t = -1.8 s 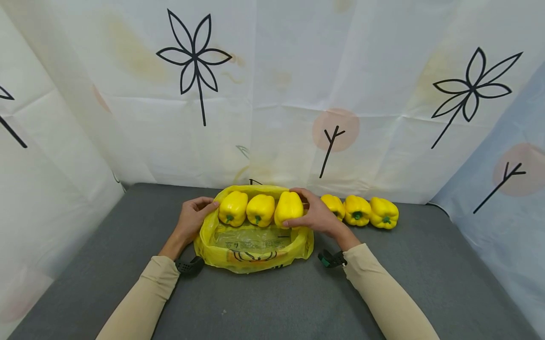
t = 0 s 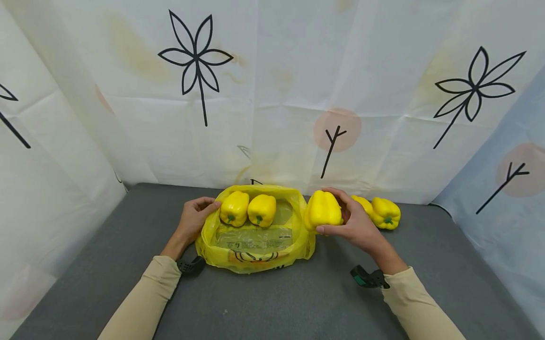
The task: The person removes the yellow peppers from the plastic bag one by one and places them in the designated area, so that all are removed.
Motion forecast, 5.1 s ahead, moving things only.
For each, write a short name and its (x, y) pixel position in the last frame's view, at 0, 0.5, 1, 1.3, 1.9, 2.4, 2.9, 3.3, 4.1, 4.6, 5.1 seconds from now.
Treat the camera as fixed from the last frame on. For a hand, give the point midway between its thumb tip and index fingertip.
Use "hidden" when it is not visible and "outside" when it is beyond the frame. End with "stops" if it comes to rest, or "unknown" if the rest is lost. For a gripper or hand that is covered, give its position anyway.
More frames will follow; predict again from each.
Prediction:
yellow bell pepper: (324, 211) (334, 217) (341, 222) (341, 224) (338, 238) (336, 242) stops
right hand: (319, 208) (332, 214) (338, 217) (339, 221) (334, 234) stops

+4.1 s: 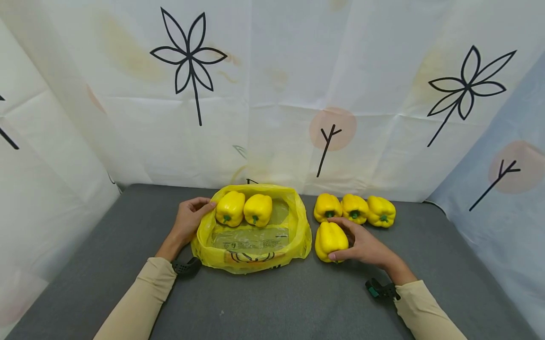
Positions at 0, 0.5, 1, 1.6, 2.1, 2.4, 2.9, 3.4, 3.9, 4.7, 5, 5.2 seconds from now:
right hand: (328, 237) (329, 236) (329, 235) (332, 233) (336, 229) (340, 225) (343, 217) (344, 213) (337, 210) (315, 201) (306, 196) (301, 191)

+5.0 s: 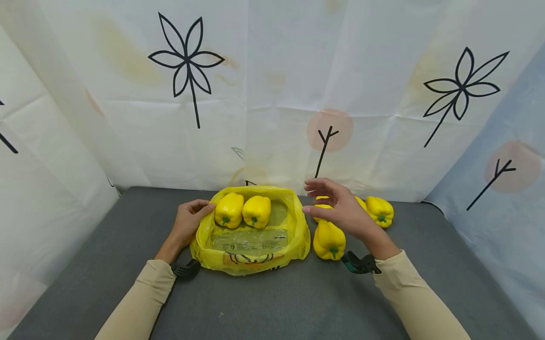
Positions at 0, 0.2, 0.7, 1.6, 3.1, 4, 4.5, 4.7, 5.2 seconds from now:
right hand: (304, 197) (299, 192) (285, 184) (267, 189) (257, 202) (255, 204) stops

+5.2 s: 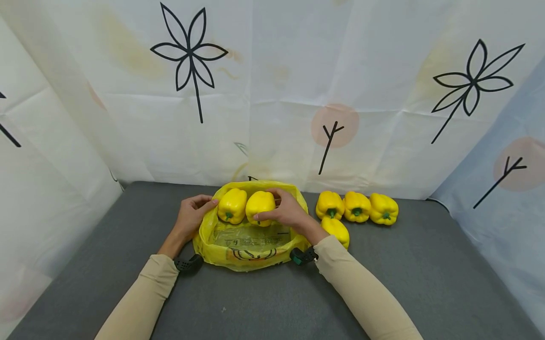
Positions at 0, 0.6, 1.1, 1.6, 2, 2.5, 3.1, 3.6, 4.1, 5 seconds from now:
yellow bell pepper: (260, 208) (261, 206) (265, 203) (273, 204) (279, 205) (284, 205) (289, 205) (297, 206) (306, 207) (324, 204)
right hand: (258, 203) (259, 202) (263, 200) (270, 201) (277, 203) (282, 202) (287, 202) (295, 203) (304, 203) (323, 200)

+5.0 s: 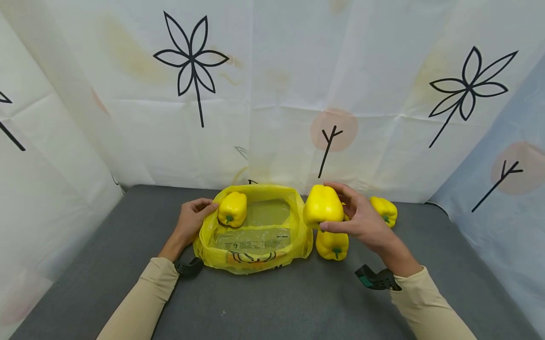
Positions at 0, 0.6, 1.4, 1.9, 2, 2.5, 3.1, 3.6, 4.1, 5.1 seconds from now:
yellow bell pepper: (323, 207) (334, 207) (348, 207) (357, 207) (358, 208) (367, 215) (370, 223) (368, 228) (369, 231) (366, 239)
right hand: (322, 203) (332, 203) (346, 203) (356, 203) (357, 204) (366, 210) (369, 217) (370, 222) (370, 227) (365, 234)

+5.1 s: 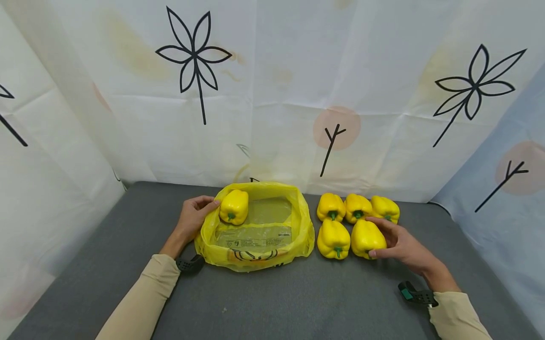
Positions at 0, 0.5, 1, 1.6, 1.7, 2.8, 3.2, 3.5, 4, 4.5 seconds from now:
right hand: (367, 234) (365, 235) (365, 234) (366, 234) (366, 233) (377, 227) (377, 220) (377, 215) (377, 209) (368, 206)

